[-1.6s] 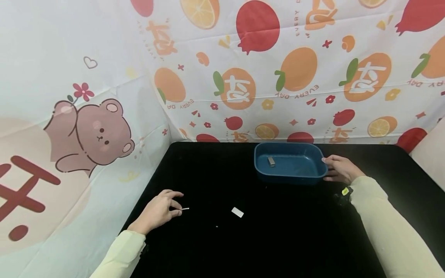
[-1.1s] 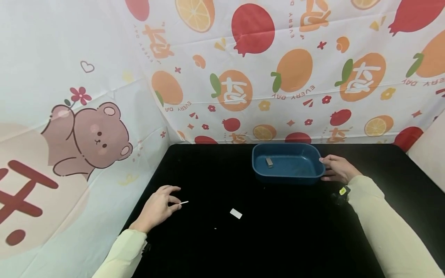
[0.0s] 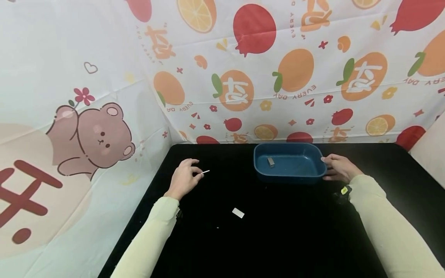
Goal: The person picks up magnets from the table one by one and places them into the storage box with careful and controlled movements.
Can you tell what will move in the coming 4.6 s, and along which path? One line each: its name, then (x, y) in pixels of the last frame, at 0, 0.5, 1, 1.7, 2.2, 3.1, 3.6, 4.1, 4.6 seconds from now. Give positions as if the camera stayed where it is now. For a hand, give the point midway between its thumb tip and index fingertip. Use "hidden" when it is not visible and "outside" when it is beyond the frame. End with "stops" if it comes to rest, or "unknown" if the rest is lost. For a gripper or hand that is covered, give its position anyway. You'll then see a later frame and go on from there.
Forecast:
small silver rectangular magnet: (206, 171) (216, 166) (226, 161) (235, 156) (242, 152) (257, 148) (264, 148) (268, 148) (269, 151)
left hand: (191, 175) (202, 169) (211, 164) (221, 158) (229, 153) (243, 150) (249, 148) (254, 148) (257, 150)

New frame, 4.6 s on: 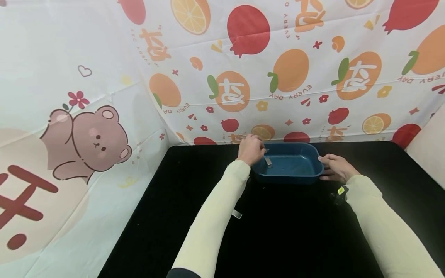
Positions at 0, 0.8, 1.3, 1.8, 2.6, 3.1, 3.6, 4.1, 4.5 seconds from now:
small silver rectangular magnet: (266, 151) (268, 158) (268, 160) (269, 164) stops
left hand: (254, 151) (256, 153) (257, 154) (258, 156) (249, 153) (239, 153) (228, 160) (222, 169) (216, 179)

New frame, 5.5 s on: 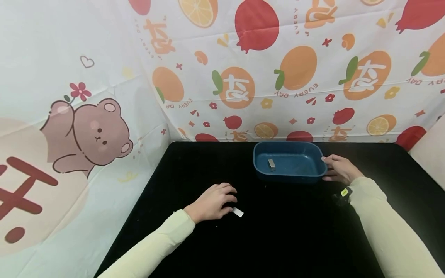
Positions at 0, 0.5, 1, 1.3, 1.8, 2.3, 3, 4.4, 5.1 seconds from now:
small silver rectangular magnet: (238, 212) (238, 212) (238, 212) (238, 212) (239, 212) (238, 205) (231, 189) (232, 174) (237, 171)
left hand: (223, 206) (224, 210) (223, 210) (222, 212) (222, 214) (223, 207) (215, 191) (217, 176) (221, 174)

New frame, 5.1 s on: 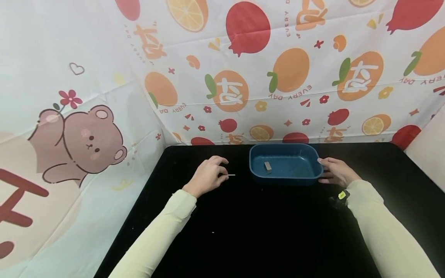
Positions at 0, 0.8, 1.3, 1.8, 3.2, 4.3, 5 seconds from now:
small silver rectangular magnet: (232, 175) (237, 166) (240, 157) (237, 150) (247, 146) (259, 151) (262, 154)
left hand: (216, 178) (222, 169) (225, 161) (223, 152) (232, 148) (245, 152) (249, 154)

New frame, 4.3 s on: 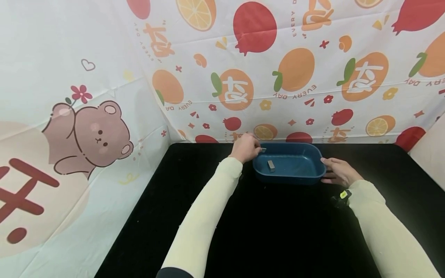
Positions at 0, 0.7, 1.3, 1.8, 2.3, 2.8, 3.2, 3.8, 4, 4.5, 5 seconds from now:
small silver rectangular magnet: (263, 149) (266, 152) (268, 154) (268, 155) (269, 163) stops
left hand: (249, 150) (253, 152) (257, 155) (258, 157) (256, 158) (247, 152) (244, 151) (232, 161) (232, 166) (231, 172) (230, 172)

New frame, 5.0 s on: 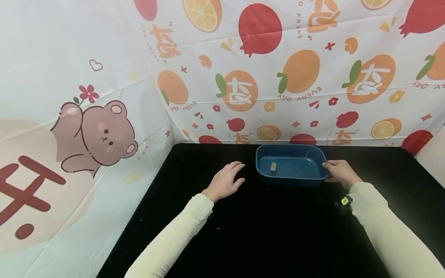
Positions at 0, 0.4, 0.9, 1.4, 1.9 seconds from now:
blue plastic storage box: (292, 165) (292, 166) (291, 164) (287, 162) (282, 159)
right hand: (313, 164) (313, 164) (312, 163) (308, 160) (301, 157)

